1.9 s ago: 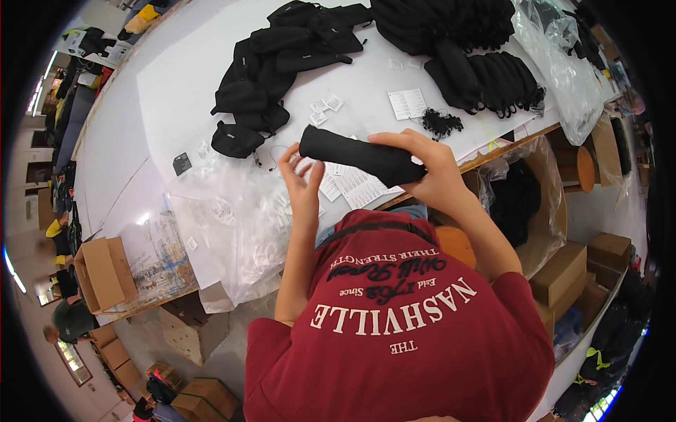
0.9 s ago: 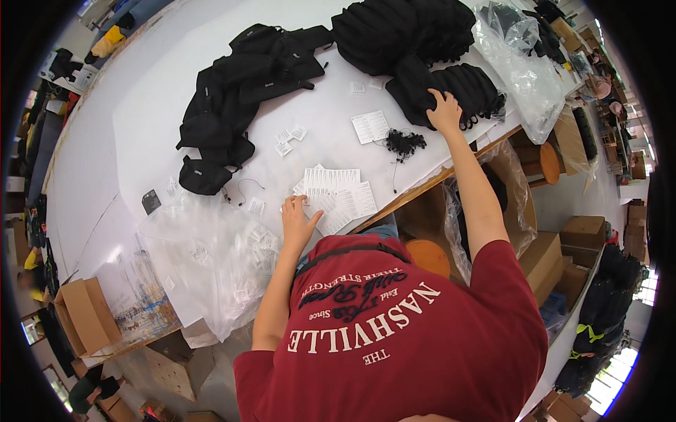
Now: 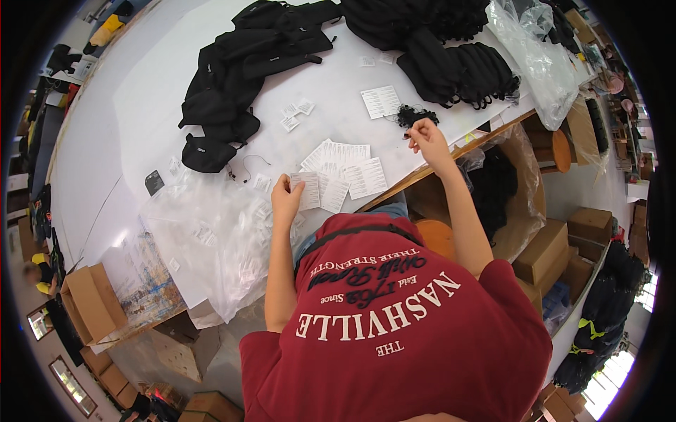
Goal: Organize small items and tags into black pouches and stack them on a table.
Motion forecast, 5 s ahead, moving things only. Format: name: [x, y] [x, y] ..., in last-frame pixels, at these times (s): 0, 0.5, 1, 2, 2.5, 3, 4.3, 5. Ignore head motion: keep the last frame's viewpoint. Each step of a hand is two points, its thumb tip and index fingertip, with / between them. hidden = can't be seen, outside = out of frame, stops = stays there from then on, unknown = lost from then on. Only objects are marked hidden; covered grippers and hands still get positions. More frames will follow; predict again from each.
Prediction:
black zip pouch: [207, 154] [207, 154] [207, 154] [207, 154] [207, 154] [207, 154] [313, 160] [311, 172]
black and white hang tag: [305, 191] [299, 188] [291, 177] [324, 188] [336, 196] [323, 202] [370, 182] [339, 205]
black tag string: [408, 136] [392, 148] [358, 147] [327, 168] [332, 171] [316, 175] hidden [328, 193]
left hand: [303, 185]/[293, 186] [312, 187]/[296, 180] [270, 181]/[273, 176] [323, 196]/[318, 169] [324, 195]/[323, 175] [315, 180]/[315, 177] [336, 203]/[342, 191] [321, 200]/[318, 197]
right hand: [409, 133]/[411, 133] [397, 151]/[400, 144] [363, 156]/[366, 152] [334, 172]/[337, 170] [334, 174]/[335, 175] [321, 175]/[323, 183] [369, 181]/[370, 183] [333, 198]/[331, 191]

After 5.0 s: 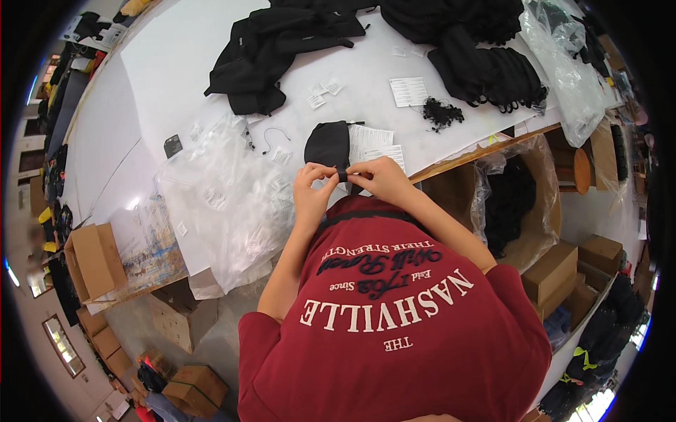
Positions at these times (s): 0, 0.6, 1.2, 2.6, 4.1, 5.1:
black zip pouch: [328, 147] [332, 156] [332, 156] [332, 156] [314, 210] [353, 195]
black and white hang tag: [354, 186] [357, 162] [364, 166] [368, 184] [366, 164] [414, 159]
black tag string: [343, 173] [355, 171] [363, 178] [359, 170] [370, 171] [429, 180]
left hand: [336, 180]/[333, 177] [344, 174]/[342, 175] [353, 182]/[355, 186] [356, 175]/[354, 175] [293, 214]/[286, 207] [322, 206]/[319, 198]
right hand: [348, 179]/[347, 173] [370, 165]/[370, 156] [369, 174]/[372, 160] [363, 168]/[368, 160] [385, 148]/[387, 140] [454, 167]/[457, 165]

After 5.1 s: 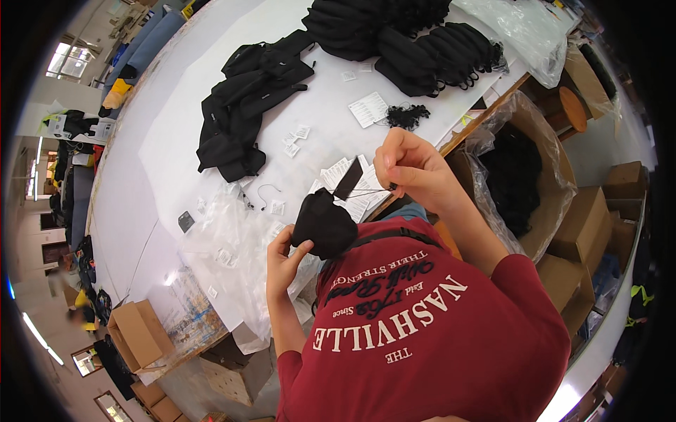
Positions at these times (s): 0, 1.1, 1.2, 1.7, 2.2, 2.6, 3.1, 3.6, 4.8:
black zip pouch: [324, 226] [322, 231] [309, 226] [341, 216] [333, 208] [344, 198] [346, 201] [331, 166] [326, 193]
black and white hang tag: [349, 179] [364, 213] [358, 189] [377, 118] [372, 126] hidden hidden hidden hidden
black tag string: [370, 192] hidden hidden [393, 162] [383, 162] hidden hidden hidden hidden
small white sachet: [289, 139] [289, 139] [289, 139] [289, 139] [289, 139] [289, 139] [294, 143] [337, 163] hidden
left hand: [313, 242]/[310, 236] [304, 249]/[304, 238] [294, 243]/[293, 240] [327, 236]/[322, 232] [329, 231]/[322, 226] [341, 208]/[338, 200] [293, 150]/[288, 143] [314, 164]/[301, 153] [320, 177]/[325, 168]
right hand: [389, 171]/[394, 168] [367, 231]/[350, 218] [362, 198]/[353, 189] [382, 117]/[362, 124] [375, 113]/[373, 125] [344, 196]/[360, 190] [359, 206]/[374, 197] [348, 179]/[359, 169] [336, 143]/[333, 133]

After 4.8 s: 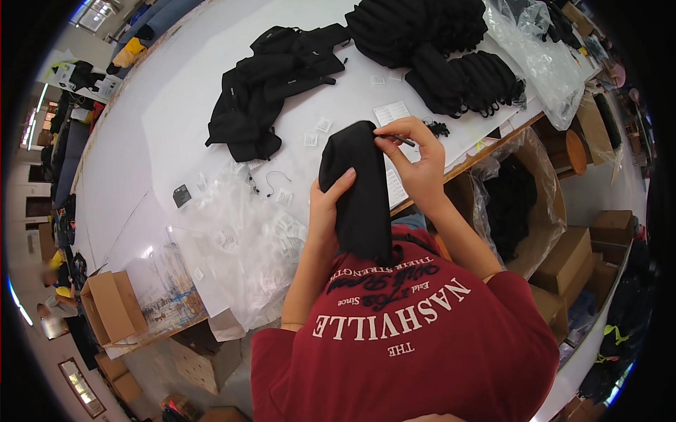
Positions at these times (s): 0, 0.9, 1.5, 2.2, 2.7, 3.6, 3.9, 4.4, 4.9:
black zip pouch: [358, 190] [310, 172] [306, 177] [316, 183] [309, 180] [300, 177] [320, 168] [342, 187] [459, 44]
left hand: [353, 173]/[355, 164] [299, 144]/[313, 141] [283, 147]/[299, 146] [311, 164]/[314, 152] [301, 165]/[310, 164] [285, 157]/[297, 154] [297, 165]/[309, 153] [311, 203]/[304, 182] [344, 211]/[323, 194]
right hand: [379, 142]/[380, 132] [351, 224]/[351, 215] [351, 234]/[348, 227] [357, 214]/[349, 209] [347, 223]/[346, 216] [351, 227]/[344, 213] [362, 205]/[335, 181] [384, 184]/[375, 162] [471, 70]/[479, 54]

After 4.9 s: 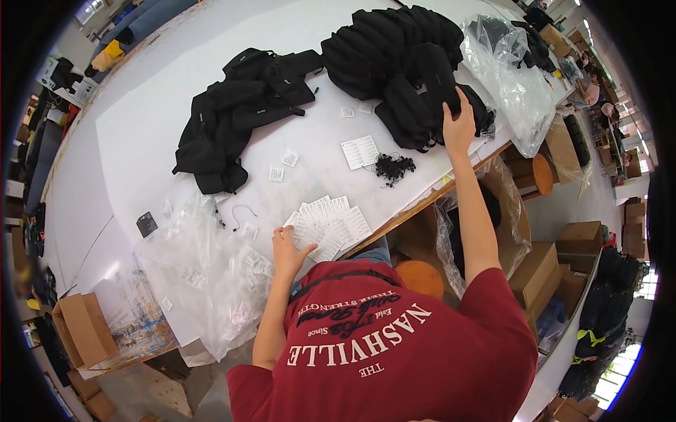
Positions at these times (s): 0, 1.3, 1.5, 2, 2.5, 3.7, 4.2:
black zip pouch: [436, 82] [417, 100] stops
black and white hang tag: [300, 228] [291, 233] [292, 233] [262, 221] [293, 234] [311, 257] [313, 252]
black tag string: hidden [396, 146] [405, 152] [416, 142] [329, 217] [318, 231] [303, 232]
left hand: [309, 243]/[289, 226] [302, 238]/[298, 221] [288, 226]/[293, 213] [249, 228]/[267, 216] [295, 238]/[282, 227] [302, 243]/[312, 242] [299, 234]/[301, 237]
right hand: [444, 106]/[455, 90] [386, 145]/[389, 142] [407, 144]/[408, 144] [413, 144]/[416, 142] [332, 221]/[336, 215] [321, 238]/[323, 230] [305, 233]/[308, 230]

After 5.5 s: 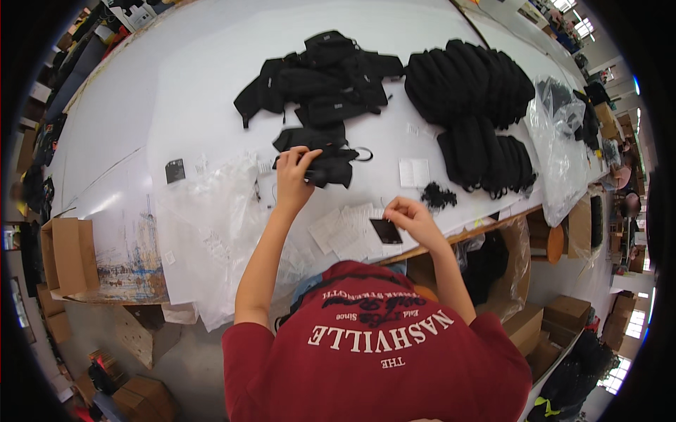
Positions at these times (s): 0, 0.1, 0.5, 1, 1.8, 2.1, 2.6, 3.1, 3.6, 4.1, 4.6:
black and white hang tag: [386, 231] [392, 232] [384, 239] [365, 257] [355, 258] [360, 271] [369, 285] [367, 285] hidden hidden hidden
black tag string: hidden hidden [384, 224] [356, 245] [340, 245] [352, 258] [357, 262] [355, 262] hidden hidden hidden
black zip pouch: [328, 173] [337, 212] [338, 234] [342, 237] [348, 267] [348, 267] [348, 267] [348, 267] [348, 267] [339, 263] [360, 287]
black zip pouch: [330, 156] [327, 188] [321, 210] stops
black zip pouch: [311, 137] [309, 153] [317, 170] stops
left hand: [313, 175]/[316, 155] [315, 208]/[330, 186] [341, 249]/[360, 239] [346, 250]/[349, 241] [331, 249]/[330, 246] [334, 255]/[335, 252] [350, 265]/[348, 266] [349, 266]/[347, 268] [374, 290]/[371, 288] [369, 286]/[368, 283] [343, 262]/[340, 252]
right hand: [387, 215]/[386, 218] [390, 219]/[390, 222] [386, 234]/[387, 233] [360, 250]/[361, 245] [351, 254]/[350, 251] [372, 255]/[369, 250] [364, 258]/[364, 259] [361, 258]/[361, 260] [336, 249]/[343, 239] [350, 258]/[352, 252] [376, 256]/[377, 252]

